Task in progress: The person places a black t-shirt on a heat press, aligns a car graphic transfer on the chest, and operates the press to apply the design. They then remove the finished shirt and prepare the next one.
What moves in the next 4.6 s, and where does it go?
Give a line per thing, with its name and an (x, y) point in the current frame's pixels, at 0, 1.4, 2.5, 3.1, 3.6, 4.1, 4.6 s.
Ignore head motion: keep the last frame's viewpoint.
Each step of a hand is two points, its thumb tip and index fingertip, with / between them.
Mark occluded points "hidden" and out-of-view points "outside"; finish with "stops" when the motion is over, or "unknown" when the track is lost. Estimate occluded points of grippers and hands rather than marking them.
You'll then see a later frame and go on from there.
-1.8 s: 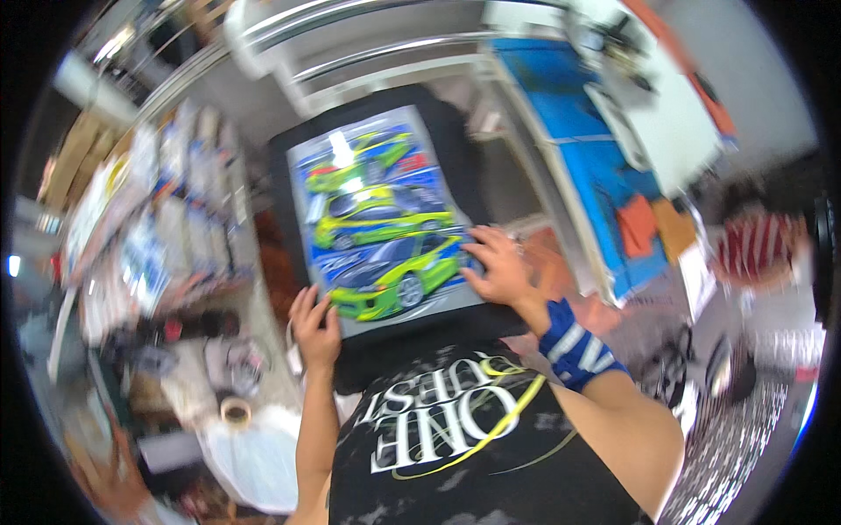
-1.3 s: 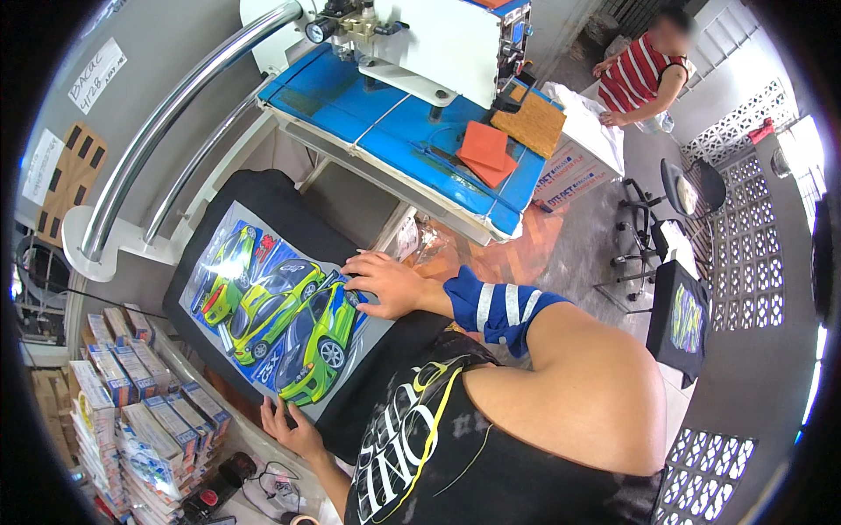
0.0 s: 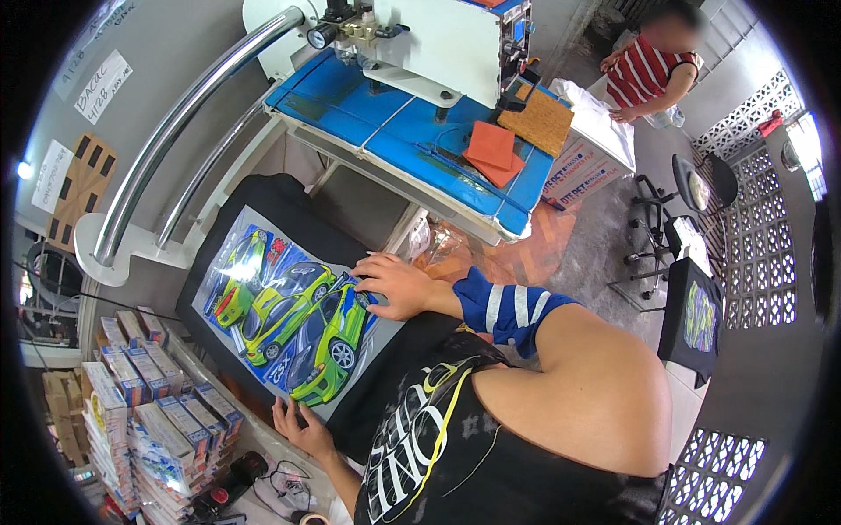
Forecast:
black t-shirt: (294, 308) (294, 308) (307, 315) (308, 316) (301, 320) stops
left hand: (302, 408)/(290, 399) (312, 404)/(292, 395) (196, 337)/(201, 337) (217, 363)/(223, 359) (265, 401)/(264, 394) (262, 410)/(245, 393) (262, 409)/(242, 395)
right hand: (373, 310)/(359, 291) (382, 301)/(366, 282) (292, 164)/(292, 171) (321, 192)/(336, 185) (365, 224)/(367, 226) (371, 225)/(360, 206) (371, 220)/(365, 203)

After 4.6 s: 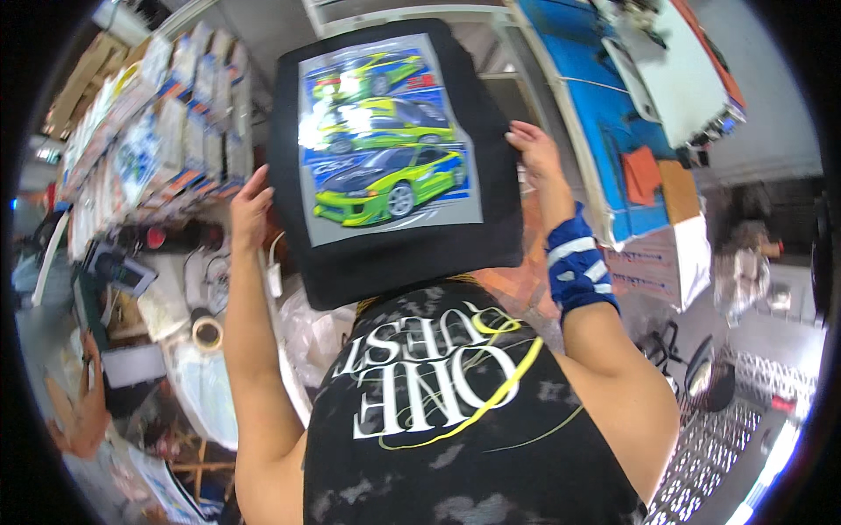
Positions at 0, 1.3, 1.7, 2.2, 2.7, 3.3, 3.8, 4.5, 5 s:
left hand: (272, 191)/(266, 166) (312, 228)/(309, 219) stops
right hand: (506, 136)/(511, 122) (459, 212)/(465, 193) (459, 213)/(466, 196) unknown

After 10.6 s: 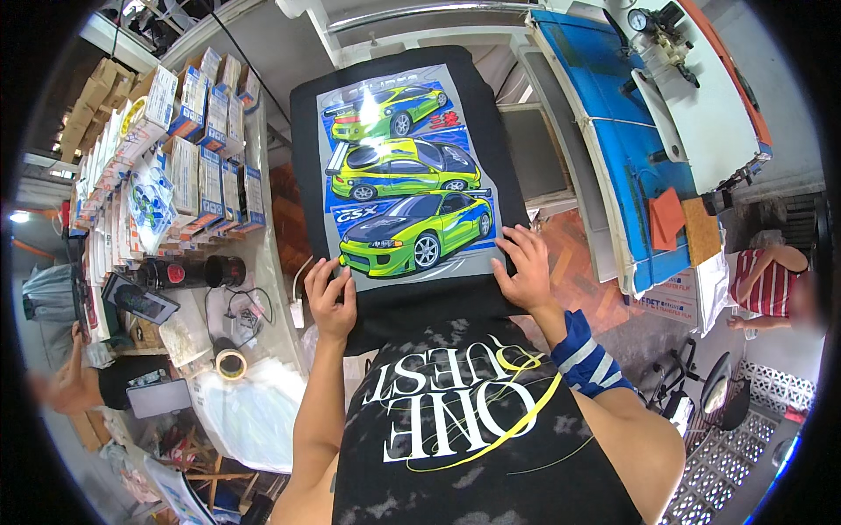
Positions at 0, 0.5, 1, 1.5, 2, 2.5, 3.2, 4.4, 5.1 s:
left hand: (349, 281)/(348, 271) (298, 230)/(302, 229) (296, 246)/(290, 226) (305, 276)/(304, 239) (302, 267)/(298, 234) (300, 228)/(293, 197) (349, 279)/(347, 265) (356, 282)/(350, 267) (311, 221)/(322, 231)
right hand: (496, 262)/(500, 240) (510, 181)/(499, 192) (529, 181)/(533, 165) (541, 178)/(544, 167) (540, 179)/(543, 168) (542, 181)/(546, 169) (496, 259)/(499, 237) (496, 259)/(499, 235) (515, 182)/(512, 185)

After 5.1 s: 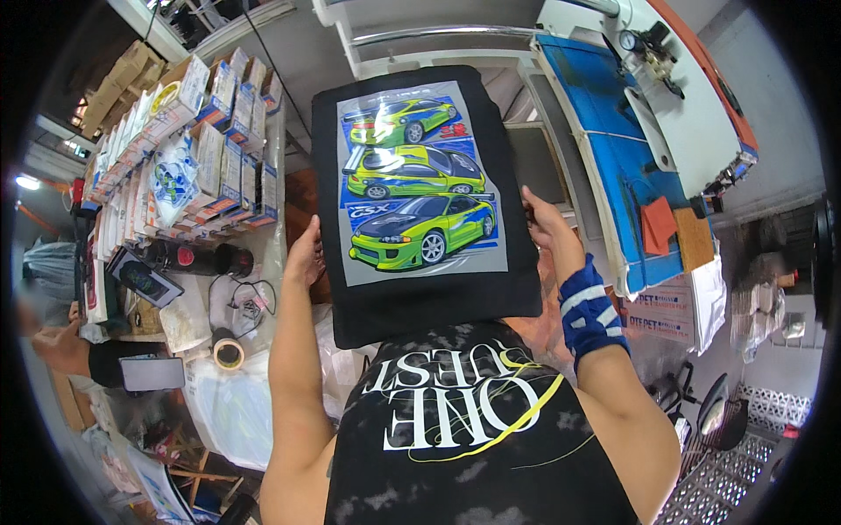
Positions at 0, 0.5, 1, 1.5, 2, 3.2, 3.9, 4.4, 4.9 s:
left hand: (321, 220)/(330, 230) (306, 248)/(302, 222) (313, 243)/(314, 226) (307, 141)/(324, 142) (281, 148)/(291, 146) (356, 267)/(352, 252) (357, 262)/(352, 254) (313, 129)/(333, 138) (293, 131)/(291, 132)
right hand: (516, 193)/(513, 196) (538, 194)/(541, 180) (533, 197)/(534, 190) (503, 96)/(494, 102) (516, 97)/(512, 98) (484, 250)/(490, 225) (489, 238)/(495, 225) (487, 104)/(472, 115) (502, 91)/(499, 100)

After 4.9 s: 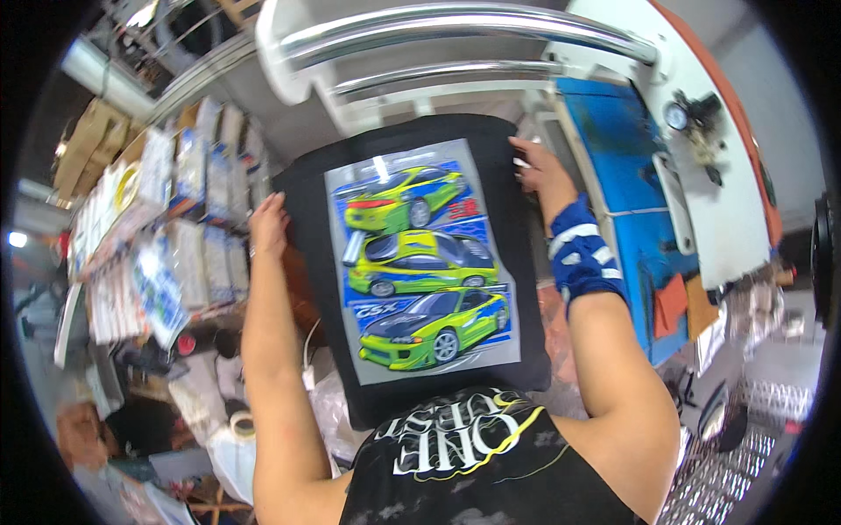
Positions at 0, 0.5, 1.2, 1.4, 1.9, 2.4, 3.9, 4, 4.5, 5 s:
left hand: (282, 193)/(279, 190) (288, 193)/(287, 187) (319, 326)/(317, 314) (318, 341)/(307, 316) (311, 344)/(306, 324) (313, 301)/(308, 280) (360, 354)/(357, 343) stops
right hand: (512, 137)/(508, 146) (518, 156)/(516, 156) (543, 262)/(545, 250) (548, 266)/(553, 249) (547, 272)/(548, 249) (552, 256)/(552, 243) (718, 280)/(724, 275) (715, 273)/(720, 270) (713, 258)/(711, 261) (710, 257)/(706, 257)

